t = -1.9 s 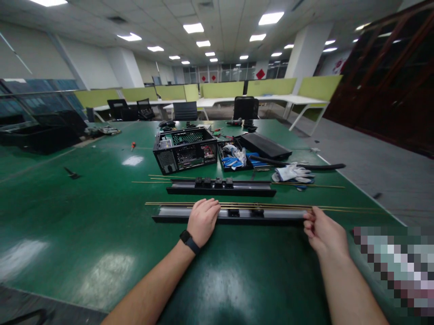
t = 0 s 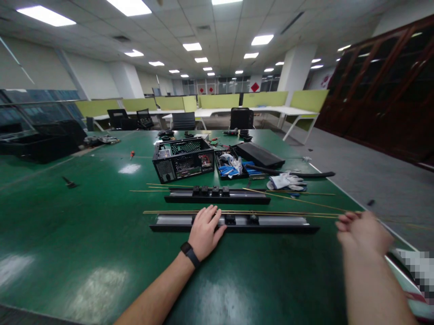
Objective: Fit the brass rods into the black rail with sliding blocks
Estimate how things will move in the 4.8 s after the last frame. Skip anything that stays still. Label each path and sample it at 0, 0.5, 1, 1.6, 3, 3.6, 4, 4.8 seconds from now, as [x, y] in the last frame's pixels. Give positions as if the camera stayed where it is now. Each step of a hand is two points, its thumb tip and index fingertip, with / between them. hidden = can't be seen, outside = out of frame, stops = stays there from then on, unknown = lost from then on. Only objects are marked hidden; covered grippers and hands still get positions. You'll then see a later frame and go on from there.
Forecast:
thin brass rod: [329, 208] [268, 182] [240, 183] [238, 189] stops
thin brass rod: [256, 213] [256, 213] [256, 213] [250, 214] [224, 215] [206, 214] [192, 215] [179, 216]
right hand: [356, 214]/[361, 214] [279, 183]/[277, 181] [250, 176]/[248, 178] [279, 198]/[279, 204] [262, 212]/[265, 217] [274, 210]/[274, 214] [270, 209]/[270, 214] [264, 209]/[266, 214]

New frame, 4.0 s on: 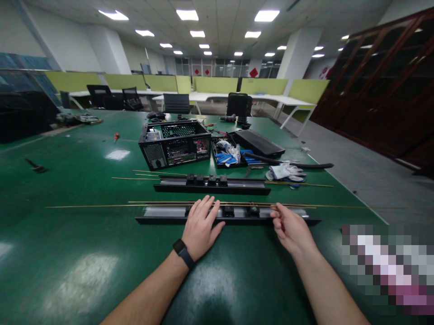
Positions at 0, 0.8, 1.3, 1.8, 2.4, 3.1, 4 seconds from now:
thin brass rod: [185, 205] [170, 206] [158, 207] [159, 206] [151, 208] [174, 208] [195, 206]
right hand: [274, 201]/[273, 207] [268, 202]/[269, 207] [265, 202]/[265, 208] [268, 202]/[269, 207] [268, 203]/[267, 206] [278, 202]/[280, 206] [275, 202]/[274, 206]

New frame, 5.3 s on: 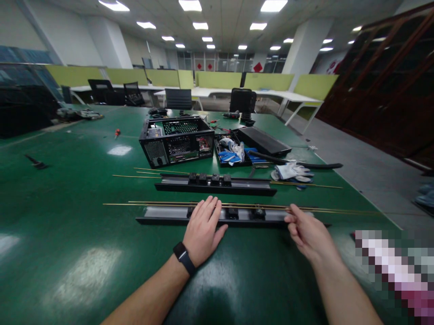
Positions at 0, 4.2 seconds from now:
thin brass rod: [241, 207] [223, 205]
right hand: [291, 206]/[290, 210] [276, 205]/[277, 211]

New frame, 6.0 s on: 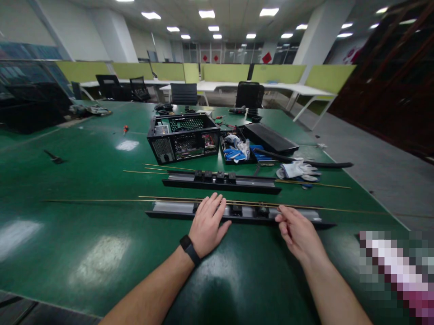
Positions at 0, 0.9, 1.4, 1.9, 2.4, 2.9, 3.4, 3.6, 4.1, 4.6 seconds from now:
thin brass rod: [191, 201] [177, 202] [186, 201] [194, 201] [199, 201] [216, 203] [228, 203] [232, 203] [241, 204] [254, 205]
right hand: [279, 205]/[280, 210] [271, 206]/[271, 211] [290, 205]/[292, 210] [297, 205]/[297, 210] [299, 204]/[299, 210] [297, 204]/[297, 210] [294, 205]/[292, 210] [292, 204]/[293, 209] [296, 206]/[296, 210] [302, 205]/[303, 210]

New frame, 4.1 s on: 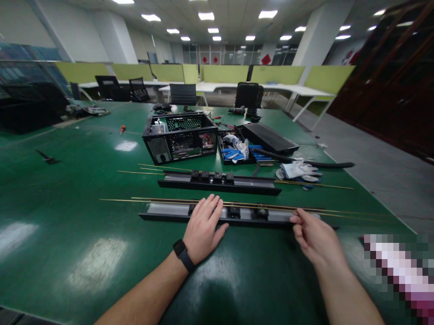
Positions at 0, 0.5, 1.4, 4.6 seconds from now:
thin brass rod: [239, 206] [252, 206] [263, 208] [263, 208]
right hand: [296, 208]/[297, 212] [303, 207]/[304, 212] [303, 209]/[305, 214] [283, 208]/[283, 213]

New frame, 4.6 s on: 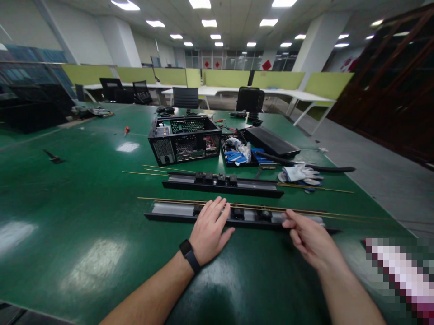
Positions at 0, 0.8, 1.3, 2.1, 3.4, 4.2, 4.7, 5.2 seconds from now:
thin brass rod: [267, 209] [258, 209] [239, 207] [219, 205] [188, 204] [176, 203] [172, 203] [167, 204]
left hand: [231, 228]/[233, 205] [231, 227]/[233, 205] [231, 227]/[232, 205] [231, 227]/[232, 205] [231, 228]/[233, 206] [232, 229]/[237, 212] stops
right hand: [287, 209]/[287, 215] [293, 210]/[294, 214] [289, 210]/[287, 213] [291, 210]/[290, 213] [286, 209]/[286, 214] [279, 209]/[279, 213] [275, 209]/[275, 213] [279, 208]/[279, 216]

